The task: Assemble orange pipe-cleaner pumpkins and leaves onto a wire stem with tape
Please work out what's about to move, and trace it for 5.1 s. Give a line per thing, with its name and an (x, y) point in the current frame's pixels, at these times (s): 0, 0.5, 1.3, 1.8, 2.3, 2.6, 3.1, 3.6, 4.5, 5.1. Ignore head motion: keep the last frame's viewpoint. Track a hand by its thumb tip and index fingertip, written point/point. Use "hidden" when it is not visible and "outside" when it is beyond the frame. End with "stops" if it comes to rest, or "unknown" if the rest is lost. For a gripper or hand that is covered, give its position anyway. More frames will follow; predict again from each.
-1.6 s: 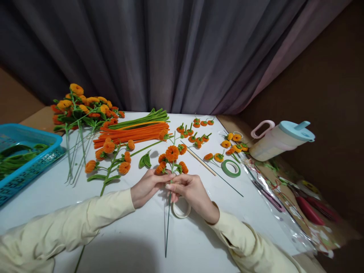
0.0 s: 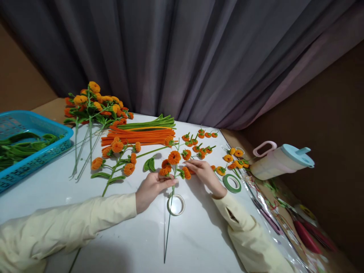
wire stem with orange pumpkins: (174, 175) (176, 178) (177, 180) (176, 182) (178, 182) (178, 181) (177, 180) (177, 183) (176, 186) (181, 192)
green tape roll with white core: (176, 205) (176, 205) (176, 205) (176, 205) (184, 208) (185, 211) (190, 212) (196, 213) (199, 216) (188, 241)
left hand: (178, 180)/(175, 180) (180, 182)/(176, 183) (180, 185)/(180, 182) (182, 187)/(182, 183) (185, 185)/(179, 187) (185, 182)/(182, 181) (183, 182)/(180, 182) (182, 189)/(181, 184) (182, 194)/(175, 193) (191, 207)/(184, 199)
right hand: (187, 163)/(184, 165) (201, 184)/(188, 173) (189, 188)/(178, 179) (194, 187)/(185, 178) (182, 201)/(176, 191) (178, 196)/(177, 195) (178, 193)/(179, 197) (178, 197)/(181, 202) (181, 199)/(183, 205) (184, 217)/(190, 217)

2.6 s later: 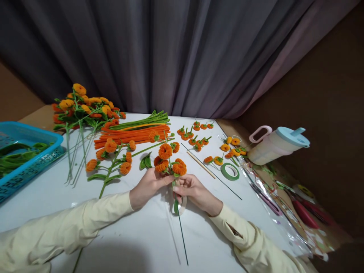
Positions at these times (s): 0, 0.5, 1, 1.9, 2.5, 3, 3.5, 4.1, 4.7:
wire stem with orange pumpkins: (173, 174) (172, 175) (172, 177) (172, 180) (176, 185) (174, 187) (179, 181) (182, 165) (179, 166)
green tape roll with white core: (179, 203) (185, 204) (191, 203) (193, 207) (182, 232) (179, 253) (176, 236) (181, 203) (179, 205)
left hand: (179, 175)/(177, 174) (177, 176)/(175, 176) (177, 182)/(176, 177) (178, 187)/(171, 187) (185, 199)/(179, 192) (180, 203)/(174, 198) (180, 190)/(181, 178) (175, 167)/(180, 160) (175, 171)/(176, 162)
right hand: (173, 189)/(173, 188) (173, 187)/(176, 191) (174, 190)/(178, 195) (176, 192)/(180, 198) (180, 209)/(187, 208) (175, 220)/(176, 221) (180, 208)/(180, 210) (180, 175)/(184, 183) (178, 176)/(182, 184)

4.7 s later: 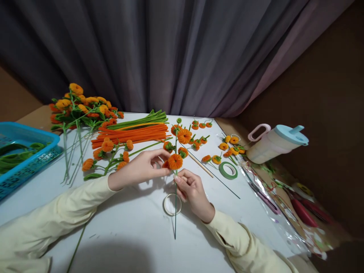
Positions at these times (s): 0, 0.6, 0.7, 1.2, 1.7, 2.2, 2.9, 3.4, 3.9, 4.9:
wire stem with orange pumpkins: (176, 165) (177, 165) (174, 165) (171, 166) (173, 168) (172, 170) (175, 166) (176, 165) (170, 171) (166, 174)
green tape roll with white core: (172, 205) (172, 205) (172, 205) (172, 205) (170, 208) (170, 209) (181, 196) (170, 199) stops
left hand: (171, 170)/(173, 161) (177, 170)/(172, 172) (178, 174)/(171, 176) (176, 174)/(163, 177) (179, 177)/(167, 178) (177, 183)/(175, 184) (180, 175)/(173, 175) (175, 163)/(172, 168) (158, 136)/(162, 144) (168, 145)/(169, 146)
right hand: (174, 175)/(179, 183) (175, 176)/(178, 184) (174, 177)/(177, 185) (171, 180)/(170, 187) (174, 185)/(167, 189) (175, 190)/(171, 197) (178, 178)/(173, 186) (176, 178)/(173, 185) (171, 183)/(171, 193) (169, 189)/(170, 202)

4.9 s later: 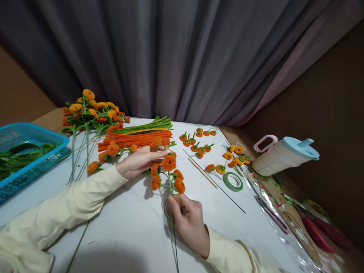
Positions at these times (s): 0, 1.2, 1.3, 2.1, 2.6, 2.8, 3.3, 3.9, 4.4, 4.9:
wire stem with orange pumpkins: (169, 182) (172, 182) (172, 183) (172, 182) (176, 179) (173, 180) (171, 181) (168, 182) (169, 186) (178, 189)
green tape roll with white core: (171, 209) (171, 209) (171, 209) (171, 209) (171, 209) (171, 209) (171, 209) (169, 216) (168, 224) (158, 241)
left hand: (172, 152)/(173, 153) (162, 177)/(160, 179) (167, 186)/(169, 188) (173, 200)/(178, 201) (175, 184)/(174, 188) (176, 183)/(173, 189) (174, 189)/(176, 191) (172, 190)/(171, 191) (172, 198)/(171, 199) (180, 200)/(178, 190)
right hand: (172, 198)/(172, 212) (173, 195)/(172, 206) (173, 195)/(172, 207) (174, 195)/(172, 205) (176, 191)/(172, 199) (174, 192)/(170, 200) (173, 194)/(170, 203) (170, 194)/(164, 201) (171, 203)/(166, 213) (172, 223)/(175, 226)

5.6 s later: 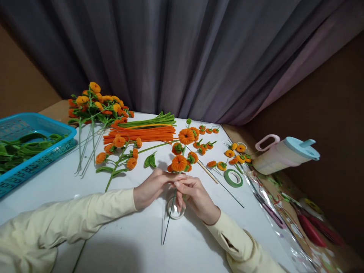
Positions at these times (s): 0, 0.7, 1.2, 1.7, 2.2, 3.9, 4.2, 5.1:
wire stem with orange pumpkins: (180, 163) (174, 162) (171, 160) (170, 163) (173, 172) (171, 165) stops
green pipe-cleaner leaf: (152, 161) (152, 161) (152, 161) (152, 161) (149, 163) (179, 160) (191, 168) (179, 168)
left hand: (184, 176)/(190, 183) (179, 168)/(183, 180) (177, 162)/(180, 172) (172, 164)/(177, 171) (177, 169)/(179, 174) (174, 168)/(178, 175) (175, 168)/(178, 173) (178, 169)/(180, 170)
right hand: (175, 182)/(173, 194) (171, 179)/(172, 192) (173, 174)/(167, 174) (171, 154)/(151, 128) (150, 159)/(148, 162) (175, 162)/(169, 163) (191, 169)/(189, 167) (187, 171)/(179, 170)

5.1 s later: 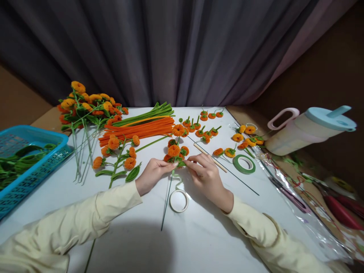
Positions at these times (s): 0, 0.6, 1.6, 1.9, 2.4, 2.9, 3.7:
wire stem with orange pumpkins: (174, 159) (175, 160) (173, 161) (174, 161) (175, 162) (174, 161) (181, 170)
green tape roll with white core: (179, 200) (179, 200) (179, 200) (179, 200) (179, 200) (179, 200) (177, 218)
green pipe-cleaner leaf: (181, 162) (181, 163) (182, 165) (185, 168) (184, 168) (181, 165) (191, 178)
left hand: (180, 164)/(183, 165) (181, 165)/(182, 167) (180, 164)/(182, 166) (180, 167)/(182, 166) (179, 167)/(181, 171) (180, 167)/(180, 169) (190, 188)/(190, 186)
right hand: (190, 165)/(181, 164) (186, 166)/(178, 167) (182, 175)/(183, 166) (174, 180)/(174, 174) (173, 178)/(173, 176) (175, 175)/(178, 185) (180, 199)/(184, 198)

